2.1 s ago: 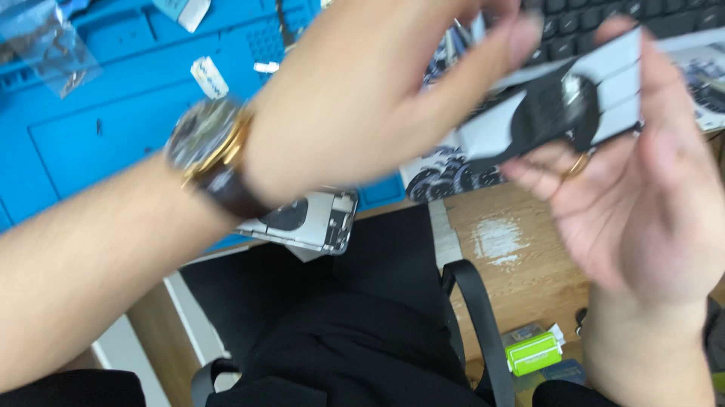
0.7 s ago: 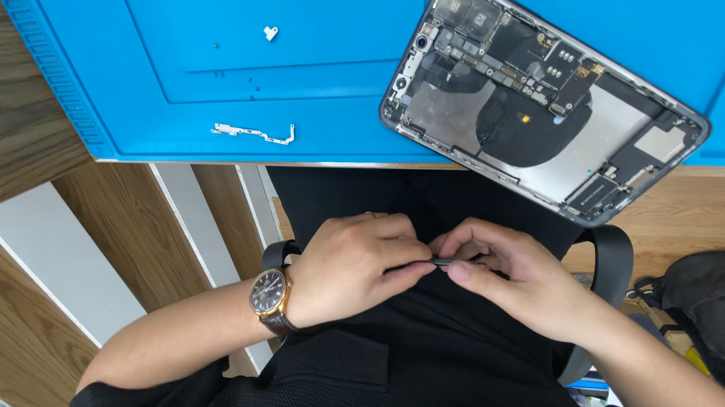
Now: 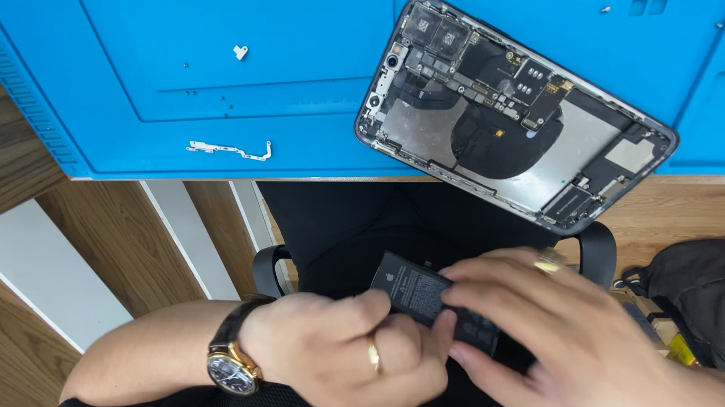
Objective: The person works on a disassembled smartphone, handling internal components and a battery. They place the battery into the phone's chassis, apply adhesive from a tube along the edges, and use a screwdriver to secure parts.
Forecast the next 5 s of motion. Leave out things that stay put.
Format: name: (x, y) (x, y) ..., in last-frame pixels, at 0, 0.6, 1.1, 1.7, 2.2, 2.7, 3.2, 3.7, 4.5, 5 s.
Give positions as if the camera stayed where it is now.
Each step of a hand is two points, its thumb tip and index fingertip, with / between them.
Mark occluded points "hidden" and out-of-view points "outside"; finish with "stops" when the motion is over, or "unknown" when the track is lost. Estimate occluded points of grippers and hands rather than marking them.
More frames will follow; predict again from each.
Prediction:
black L-shaped phone battery: (433, 303) (446, 222) (443, 228) (441, 231) (454, 224) (467, 221) (460, 241) (454, 237) (459, 239) (447, 231)
open dark blue smartphone chassis: (515, 116) (472, 170) (471, 192) (468, 196) (476, 194) (484, 191) (486, 199) stops
left hand: (434, 346)/(444, 326) (415, 262)/(440, 254) (418, 251)/(406, 209) (398, 287)/(397, 204) (418, 290)/(412, 210) (426, 295)/(421, 233) (419, 310)/(413, 228) (421, 260)/(402, 220) (436, 251)/(402, 202) (391, 288)/(391, 205)
right hand: (457, 347)/(449, 296) (479, 306)/(467, 244) (482, 292)/(472, 238) (478, 292)/(470, 237) unknown

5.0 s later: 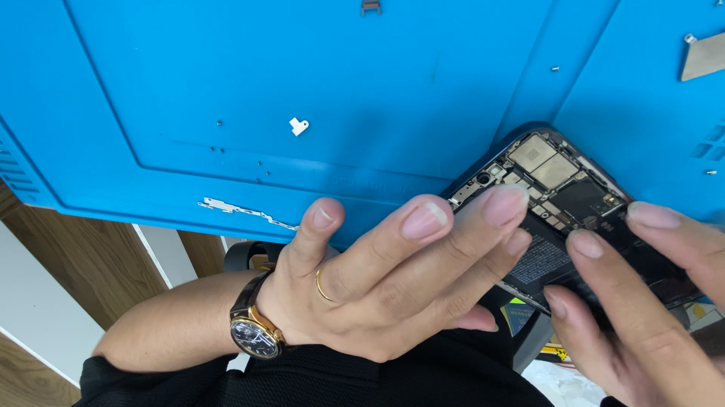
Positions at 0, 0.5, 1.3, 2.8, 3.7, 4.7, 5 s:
black L-shaped phone battery: (548, 260) (520, 261) (476, 261) (459, 232) (449, 262) (460, 280) (450, 279)
open dark blue smartphone chassis: (566, 224) (585, 248) (512, 257) (498, 213) (474, 255) (486, 280) (476, 275)
left hand: (506, 332)/(525, 234) (497, 338)/(493, 274) (496, 265)/(418, 281) (475, 224)/(472, 194) (464, 279)/(461, 257) (464, 308)/(478, 262) (461, 307)/(478, 250)
right hand: (568, 301)/(585, 237) (582, 274)/(695, 246) (483, 280)/(486, 255) (469, 255)/(472, 231) (456, 268)/(458, 239) (505, 317)/(506, 290) (491, 306)/(497, 269)

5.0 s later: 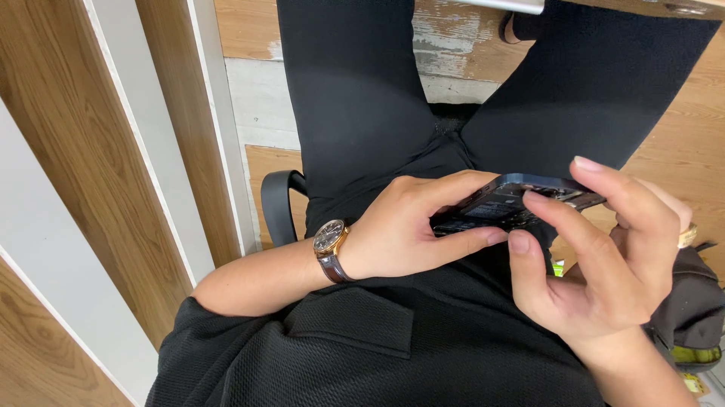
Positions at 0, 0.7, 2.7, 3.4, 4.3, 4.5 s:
black L-shaped phone battery: (487, 210) (485, 206) outside (657, 31) (599, 78) (620, 37)
open dark blue smartphone chassis: (512, 203) (509, 194) (696, 133) (630, 21) (600, 73) (617, 33)
white and purple adhesive tube: hidden hidden hidden outside (689, 173) (694, 178)
left hand: (497, 237)/(512, 184) (492, 227)/(500, 160) (704, 268)/outside (621, 142)/outside (589, 156)/(590, 100) (578, 215)/(589, 122)
right hand: (530, 223)/(533, 195) (540, 198)/(534, 189) unknown

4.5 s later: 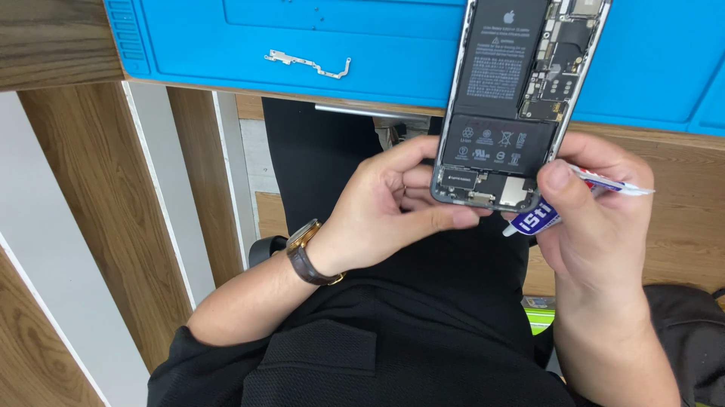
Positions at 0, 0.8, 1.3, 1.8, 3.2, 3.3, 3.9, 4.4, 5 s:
black L-shaped phone battery: (495, 90) (503, 93) (503, 93) (503, 93) (447, 204) (455, 209) (465, 233) (431, 278) hidden
open dark blue smartphone chassis: (515, 85) (523, 103) (523, 103) (523, 103) (486, 196) (497, 200) (501, 213) (452, 280) (461, 301)
white and purple adhesive tube: (566, 198) (538, 225) (582, 315) (444, 384) (531, 256) (512, 243) (682, 261) (504, 357) (498, 353)
left hand: (473, 230)/(477, 155) (488, 233)/(476, 246) (477, 294)/(461, 289) (375, 338)/(376, 355) (382, 290)/(372, 231) (387, 268)/(381, 213) (409, 281)/(379, 217) (370, 293)/(395, 280) (365, 284)/(392, 308)
right hand: (552, 172)/(533, 146) (575, 232)/(550, 199) (561, 329)/(538, 268) (496, 394)/(444, 359) (506, 277)/(487, 165) (483, 262)/(477, 144) (653, 181)/(627, 158) (485, 371)/(469, 350) (507, 382)/(488, 293)

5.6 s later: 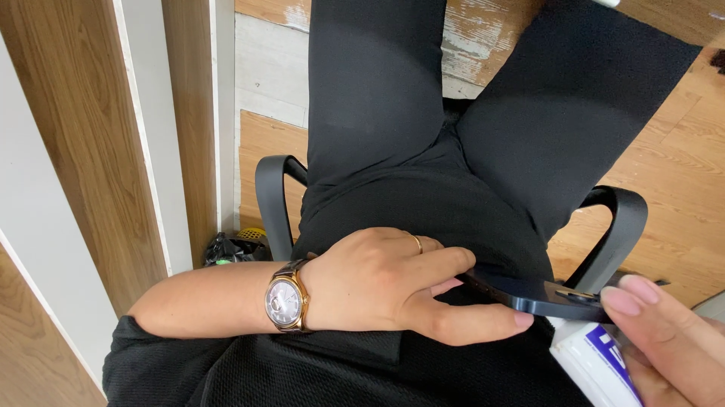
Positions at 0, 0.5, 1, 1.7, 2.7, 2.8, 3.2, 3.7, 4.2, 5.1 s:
open dark blue smartphone chassis: (538, 296) (538, 295) (529, 302) (525, 304) (525, 307) (524, 307) (521, 304) stops
white and purple adhesive tube: (598, 364) (592, 362) (582, 372) (579, 376) (582, 380) (583, 380) (587, 382) (585, 384) (581, 383) (570, 381)
left hand: (461, 256)/(521, 316) (466, 263)/(531, 303) (499, 298)/(514, 324) (499, 310)/(513, 334) (490, 310)/(518, 348) (488, 311)/(517, 352) (492, 312)/(516, 348) (497, 315)/(521, 347) (482, 307)/(518, 347) (482, 308)/(516, 348)
right hand: (632, 327)/(615, 287) (625, 347)/(624, 350) (617, 332)/(592, 300) (617, 387)/(598, 289) (581, 394)/(569, 340) (599, 406)/(569, 304) outside/(560, 302) (592, 390)/(568, 314) (581, 387)/(564, 315) (571, 406)/(549, 330)

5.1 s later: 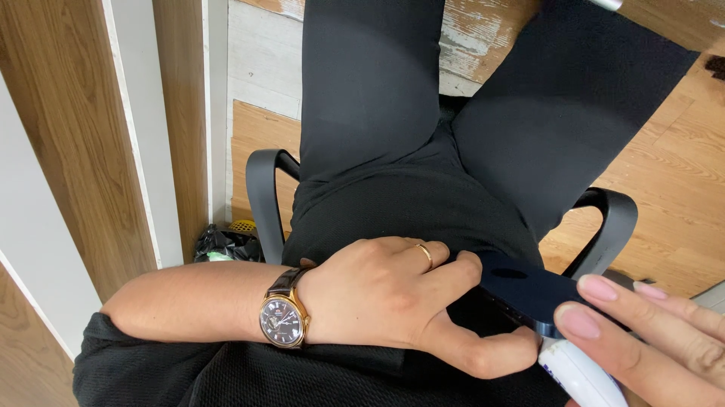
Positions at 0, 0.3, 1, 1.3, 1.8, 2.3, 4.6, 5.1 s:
open dark blue smartphone chassis: (532, 294) (534, 295) (535, 298) (533, 297) (536, 300) (545, 292) (505, 179) (495, 189)
white and purple adhesive tube: (581, 375) (583, 377) (587, 380) (589, 379) (591, 380) (670, 392) hidden hidden
left hand: (495, 300)/(533, 342) (488, 297)/(536, 339) (494, 301)/(537, 346) (501, 306)/(532, 345) (501, 308)/(538, 346) (475, 265)/(534, 320) (452, 121)/(463, 97) (445, 130)/(444, 127)
right hand: (580, 401)/(562, 324) (577, 398)/(555, 346) (607, 365)/(585, 309) (621, 351)/(586, 307) (626, 384)/(581, 311) (691, 366)/(641, 310) unknown

